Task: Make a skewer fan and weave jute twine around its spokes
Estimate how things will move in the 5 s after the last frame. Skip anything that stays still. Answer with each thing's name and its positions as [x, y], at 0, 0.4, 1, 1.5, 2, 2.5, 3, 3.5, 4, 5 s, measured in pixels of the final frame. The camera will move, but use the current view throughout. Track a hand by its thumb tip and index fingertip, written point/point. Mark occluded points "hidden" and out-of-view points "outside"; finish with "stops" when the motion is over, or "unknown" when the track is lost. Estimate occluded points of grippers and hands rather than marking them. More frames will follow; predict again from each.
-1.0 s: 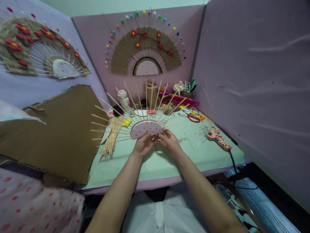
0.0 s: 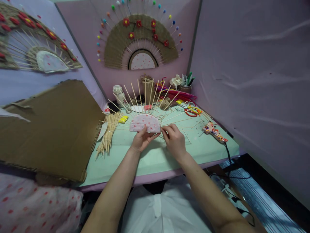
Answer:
skewer fan with pink dotted base: [145, 121] [145, 121] [142, 120] [142, 120] [142, 120] [143, 120] [143, 120] [143, 121] [145, 125] [144, 128]
floral hot glue gun: [214, 132] [214, 132] [214, 132] [214, 132] [214, 132] [214, 128] [219, 131] [193, 146] [180, 146] [177, 146]
left hand: [147, 126]/[152, 125] [147, 125]/[151, 124] [144, 124]/[147, 123] [145, 124]/[147, 123] [145, 124]/[147, 123] [146, 125]/[148, 122] [146, 125]/[145, 123] [147, 128]/[145, 123] [149, 131]/[148, 126] [149, 132]/[146, 126]
right hand: [163, 130]/[160, 129] [163, 126]/[163, 126] [175, 137]/[174, 138] [226, 129]/[225, 130] [234, 126]/[220, 128] [215, 130]/[220, 129] [215, 133]/[216, 130] [185, 156]/[184, 157] [170, 151]/[168, 150] [168, 148]/[166, 148]

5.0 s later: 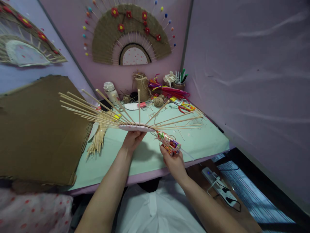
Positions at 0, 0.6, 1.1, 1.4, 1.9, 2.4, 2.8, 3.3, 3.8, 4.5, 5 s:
skewer fan with pink dotted base: [137, 127] [136, 127] [137, 127] [137, 127] [137, 127] [138, 128] [139, 128] [139, 129] [139, 122] [136, 117] [136, 116]
floral hot glue gun: [169, 144] [168, 143] [168, 143] [169, 143] [169, 143] [169, 144] [169, 144] [170, 144] [180, 144] [201, 130] [202, 132]
left hand: [141, 131]/[138, 125] [141, 131]/[139, 125] [141, 131]/[139, 125] [142, 131]/[139, 125] [142, 132]/[141, 125] [143, 132]/[141, 126] [144, 132]/[143, 127] [145, 133]/[144, 127] [144, 128]/[142, 123] [138, 124]/[135, 122] [140, 124]/[137, 121]
right hand: [161, 147]/[159, 146] [161, 146]/[159, 148] [161, 146]/[159, 148] [161, 146]/[159, 148] [160, 146]/[159, 149] [160, 147]/[159, 150] [161, 147]/[161, 155] [161, 148]/[160, 153] [168, 147]/[168, 145] [197, 131]/[202, 125] [156, 130]/[154, 131]

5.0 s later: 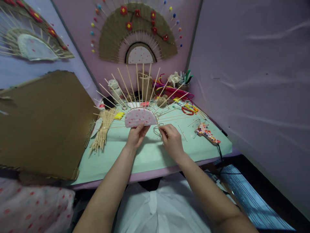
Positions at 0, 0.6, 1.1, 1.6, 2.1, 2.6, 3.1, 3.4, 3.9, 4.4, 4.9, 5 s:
jute twine strand: [159, 131] [161, 128] [160, 125] [159, 127] [158, 126] [158, 124] [159, 124] [160, 123] [162, 124] [163, 125] [164, 127] [164, 127]
right hand: [161, 130]/[158, 131] [162, 120]/[161, 122] [159, 118]/[159, 117] [164, 118]/[159, 115] [158, 126]/[157, 124] [160, 127]/[158, 124] [159, 129]/[156, 125] [161, 129]/[159, 123] [162, 132]/[158, 126] [162, 132]/[160, 125] stops

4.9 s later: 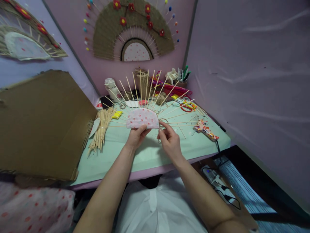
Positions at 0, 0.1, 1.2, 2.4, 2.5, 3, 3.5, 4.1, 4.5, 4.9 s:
skewer fan with pink dotted base: [142, 116] [143, 117] [141, 119] [142, 127] [142, 127] [136, 124] [133, 125] [135, 125] stops
jute twine strand: [161, 125] [161, 125] [163, 132] [160, 131] [161, 131] [159, 131] [154, 132] stops
left hand: [146, 125]/[143, 119] [147, 125]/[143, 119] [145, 128]/[143, 121] [147, 131]/[144, 126] [148, 131]/[145, 127] [144, 127]/[141, 122] [142, 128]/[139, 122] [144, 128]/[140, 123] stops
right hand: [160, 131]/[159, 123] [160, 131]/[159, 123] [164, 140]/[162, 134] [162, 132]/[158, 128] [161, 131]/[157, 128] [160, 138]/[161, 126] [157, 137]/[157, 124] [155, 138]/[157, 125] stops

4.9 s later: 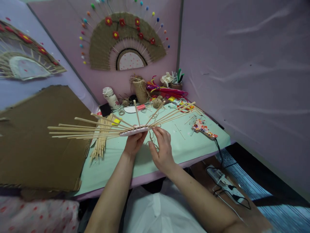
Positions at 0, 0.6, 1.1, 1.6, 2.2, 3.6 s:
left hand: [142, 133]/[139, 127] [144, 134]/[140, 128] [144, 133]/[140, 130] [144, 132]/[140, 127] [137, 129]/[136, 125] [142, 133]/[141, 127]
right hand: [151, 143]/[153, 128] [150, 143]/[152, 128] [151, 144]/[152, 128] [155, 142]/[155, 128] [155, 138]/[154, 134] [152, 131]/[152, 128]

